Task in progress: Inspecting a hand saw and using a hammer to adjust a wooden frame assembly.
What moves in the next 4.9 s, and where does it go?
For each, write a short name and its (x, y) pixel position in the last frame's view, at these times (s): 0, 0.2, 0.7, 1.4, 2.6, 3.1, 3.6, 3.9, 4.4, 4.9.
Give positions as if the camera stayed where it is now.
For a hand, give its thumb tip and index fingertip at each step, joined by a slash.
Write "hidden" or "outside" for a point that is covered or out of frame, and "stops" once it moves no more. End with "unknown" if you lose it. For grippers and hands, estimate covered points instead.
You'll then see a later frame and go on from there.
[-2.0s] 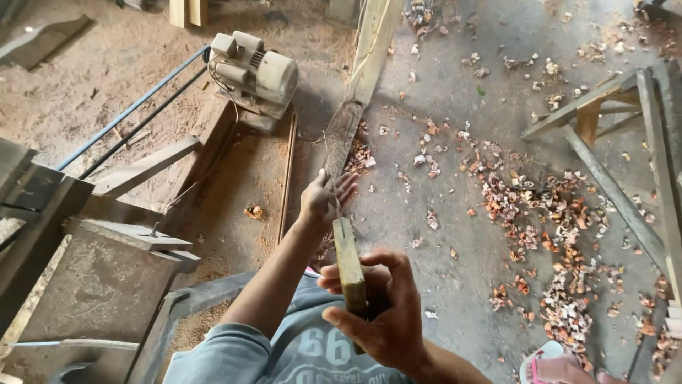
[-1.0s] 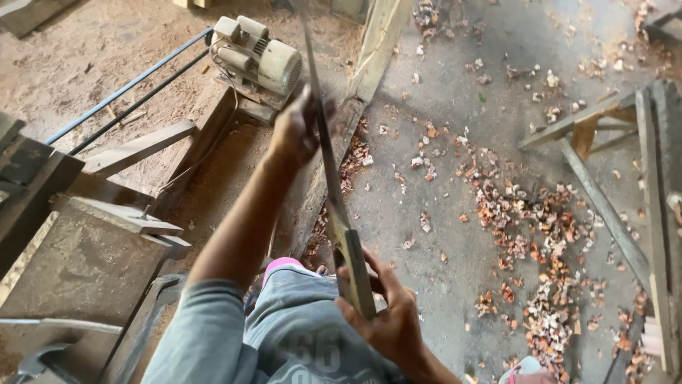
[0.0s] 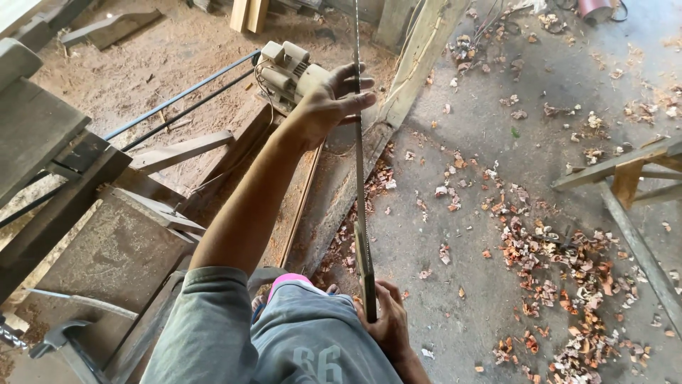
hand saw with wooden handle: (360, 187) (362, 184) (371, 202) (384, 235) (404, 289) (432, 269) (432, 244) (426, 236) (415, 215) (406, 209)
left hand: (371, 99)/(362, 67) (371, 103)/(363, 67) (385, 106)/(388, 93) (434, 114)/(439, 126) (464, 206)/(474, 203) (472, 168)/(478, 164) (447, 148)/(452, 143) (430, 140)/(435, 137) (404, 124)/(403, 120) (382, 126)/(375, 115)
right hand: (357, 303)/(367, 282) (358, 305)/(368, 283) (358, 323)/(372, 301) (336, 349)/(352, 334) unknown

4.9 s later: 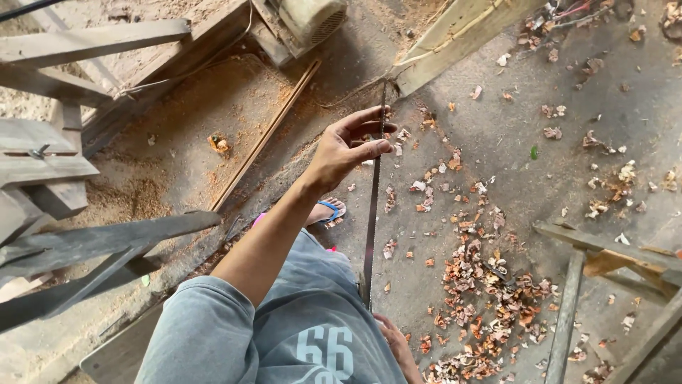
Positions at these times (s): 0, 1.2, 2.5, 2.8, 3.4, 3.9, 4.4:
hand saw with wooden handle: (372, 222) (368, 241) (367, 249) (365, 255) (358, 252) (354, 243) (350, 229)
left hand: (383, 144)/(386, 108) (344, 138)/(343, 118) (343, 144)/(345, 132) (344, 145)/(346, 134) (342, 145)/(346, 135) stops
right hand: (375, 333)/(368, 322) (399, 379)/(392, 351) outside/(390, 378) outside/(381, 372) (366, 378)/(368, 364) (361, 376)/(355, 347) (364, 350)/(350, 311)

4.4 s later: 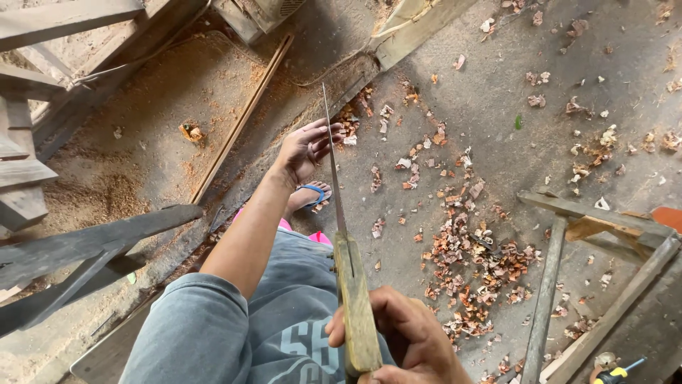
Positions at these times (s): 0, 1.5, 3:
hand saw with wooden handle: (342, 226) (343, 208) (349, 169)
left hand: (323, 125)/(328, 116) (321, 127)/(331, 121) (351, 71)/(340, 47)
right hand: (371, 377)/(351, 326) (368, 334)/(352, 288) (352, 290)/(346, 260)

